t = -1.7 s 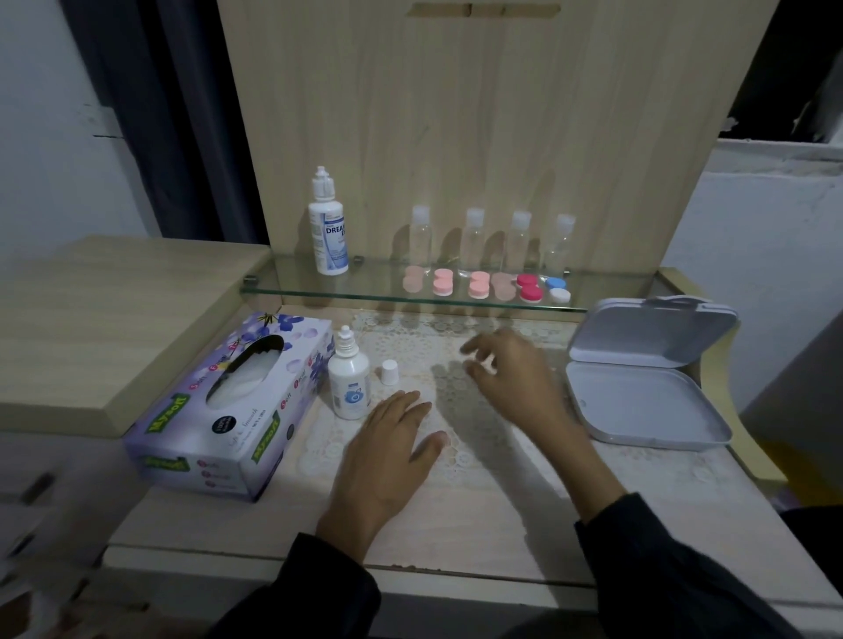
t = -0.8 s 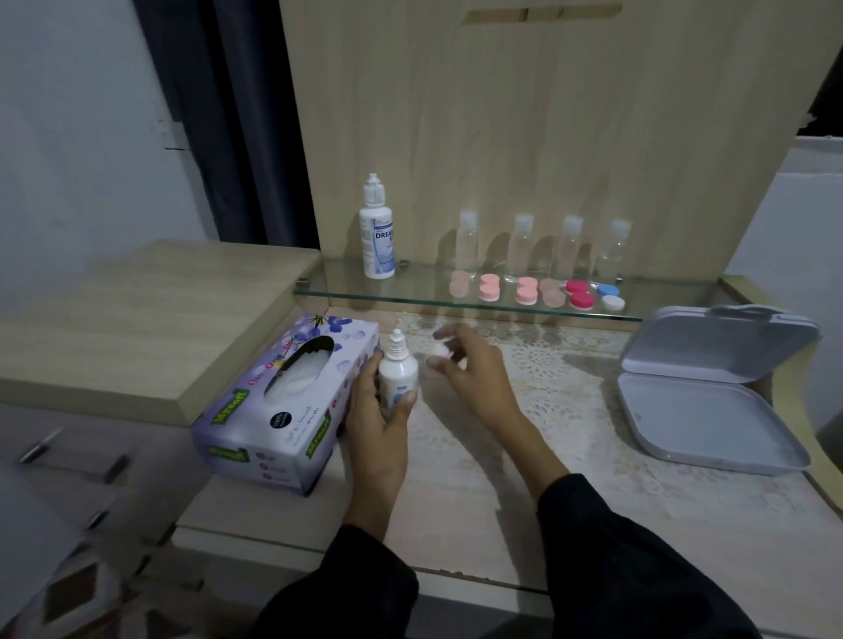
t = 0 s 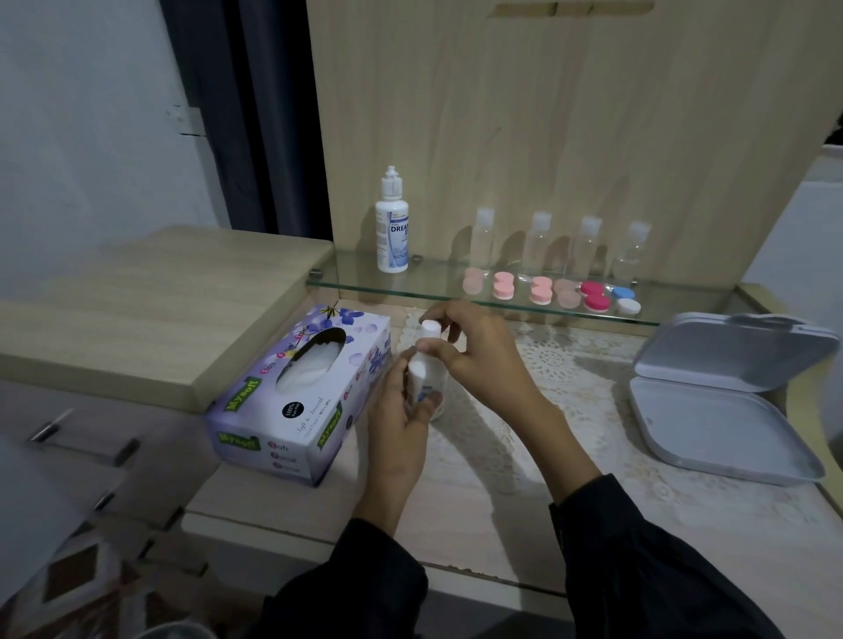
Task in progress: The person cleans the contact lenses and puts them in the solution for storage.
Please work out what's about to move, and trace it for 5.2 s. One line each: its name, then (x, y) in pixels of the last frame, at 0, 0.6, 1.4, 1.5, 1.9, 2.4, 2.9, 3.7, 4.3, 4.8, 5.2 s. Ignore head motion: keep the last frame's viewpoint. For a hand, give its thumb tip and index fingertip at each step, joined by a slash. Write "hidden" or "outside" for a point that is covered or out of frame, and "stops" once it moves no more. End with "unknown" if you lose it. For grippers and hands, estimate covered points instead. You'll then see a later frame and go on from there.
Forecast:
small white solution bottle: (425, 379) (424, 384) (425, 377) (424, 377) (428, 375) (426, 375) (435, 239) stops
small white bottle cap: (431, 331) (431, 334) (430, 334) (430, 334) (430, 337) (429, 337) (436, 195) stops
white tissue: (311, 365) (311, 365) (311, 365) (311, 365) (311, 365) (311, 365) (311, 365) (311, 365) (330, 351) (333, 350) (319, 332)
left hand: (438, 391)/(416, 344) (437, 390)/(413, 341) (437, 389)/(412, 341) (441, 387)/(415, 339) (443, 393)/(420, 342) (439, 392)/(421, 348) (447, 249)/(428, 222) (333, 305)/(347, 298) (312, 357)/(303, 370) (318, 358)/(323, 361) (303, 282)/(301, 285)
right hand: (416, 339)/(424, 324) (406, 352)/(433, 325) (430, 346)/(427, 323) (424, 346)/(424, 328) (470, 388)/(483, 351) (545, 446)/(553, 420) (549, 445)/(553, 431) (552, 446)/(553, 422) stops

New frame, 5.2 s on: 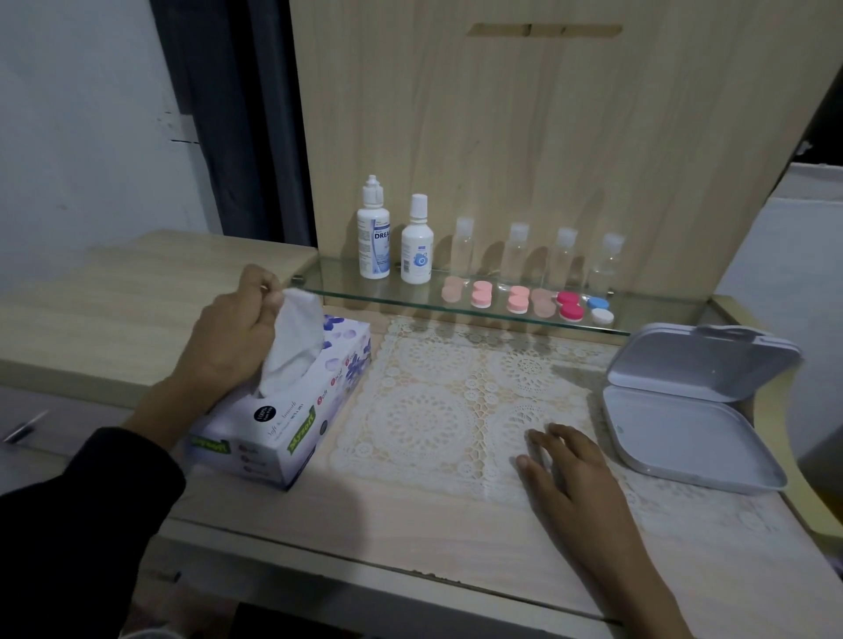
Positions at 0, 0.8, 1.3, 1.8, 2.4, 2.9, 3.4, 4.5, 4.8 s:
white tissue: (292, 337) (515, 456) (495, 413) (539, 392) (427, 438) (425, 443) (509, 370) (597, 477) (548, 473)
left hand: (279, 287)/(278, 290) (475, 444)/(490, 420) (399, 438)/(387, 416) (397, 444)/(387, 412) (395, 438)/(377, 399) (397, 439)/(385, 415) (398, 443)/(387, 417) (390, 435)/(376, 411) (390, 436)/(380, 410)
right hand: (524, 454)/(528, 429) (559, 454)/(539, 453) (467, 434)/(486, 395) (507, 411)/(518, 377) (388, 485)/(367, 444) (387, 491)/(372, 461) (476, 380)/(480, 352) (585, 540)/(558, 470) unknown

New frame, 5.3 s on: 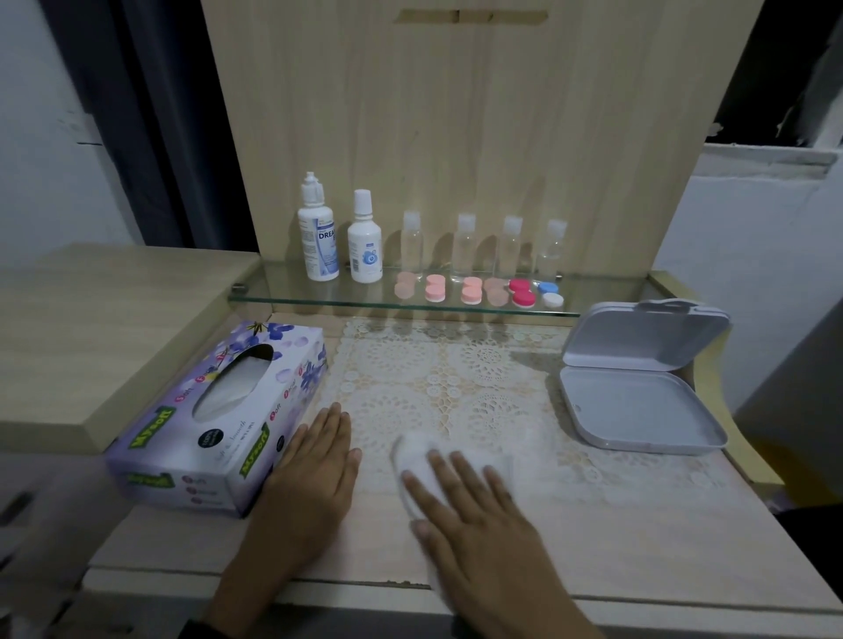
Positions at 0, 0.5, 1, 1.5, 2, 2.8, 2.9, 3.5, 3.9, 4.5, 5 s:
white tissue: (445, 464) (380, 373) (381, 422) (427, 384) (390, 427) (580, 455) (537, 452) (628, 490) (640, 495) (433, 381) (472, 381)
left hand: (353, 441)/(341, 419) (353, 446)/(342, 422) (360, 444)/(341, 417) (310, 548)/(310, 502) (308, 560)/(311, 512) (307, 566)/(302, 508) (309, 567)/(304, 510) (307, 566)/(302, 511) (309, 566)/(304, 510) (315, 555)/(308, 498) (317, 542)/(309, 496)
right hand: (420, 505)/(413, 464) (356, 398)/(348, 368) (352, 471)/(329, 433) (402, 413)/(395, 379) (377, 469)/(359, 427) (556, 491)/(555, 436) (513, 497)/(516, 432) (608, 539)/(594, 462) (602, 528)/(604, 464) (401, 407)/(410, 375) (444, 406)/(447, 375)

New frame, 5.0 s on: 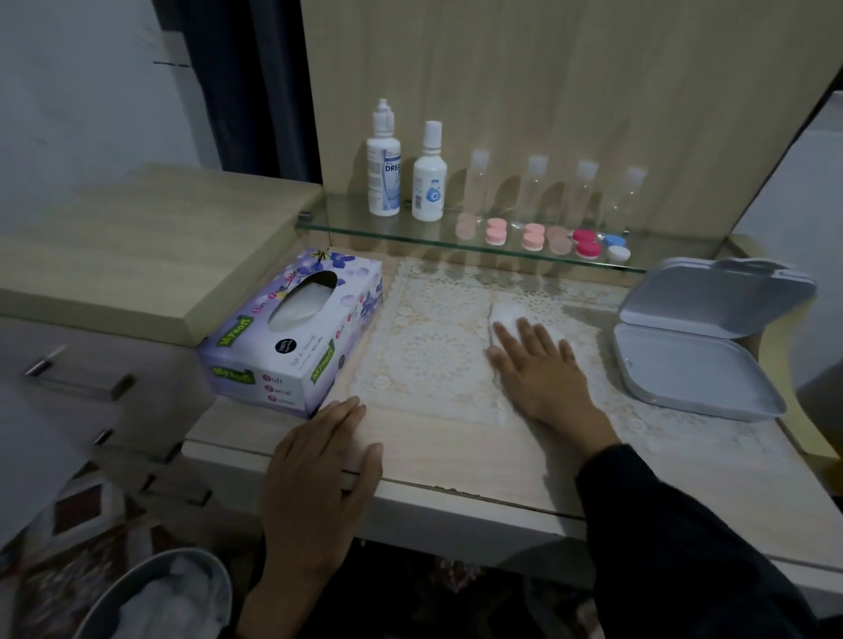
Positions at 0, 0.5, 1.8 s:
white tissue: (524, 327) (407, 370) (159, 549)
left hand: (375, 447)/(367, 409) (373, 446)/(361, 408) (23, 529)/(50, 503)
right hand: (494, 348)/(498, 320) (383, 410)/(370, 369) (107, 526)/(120, 528)

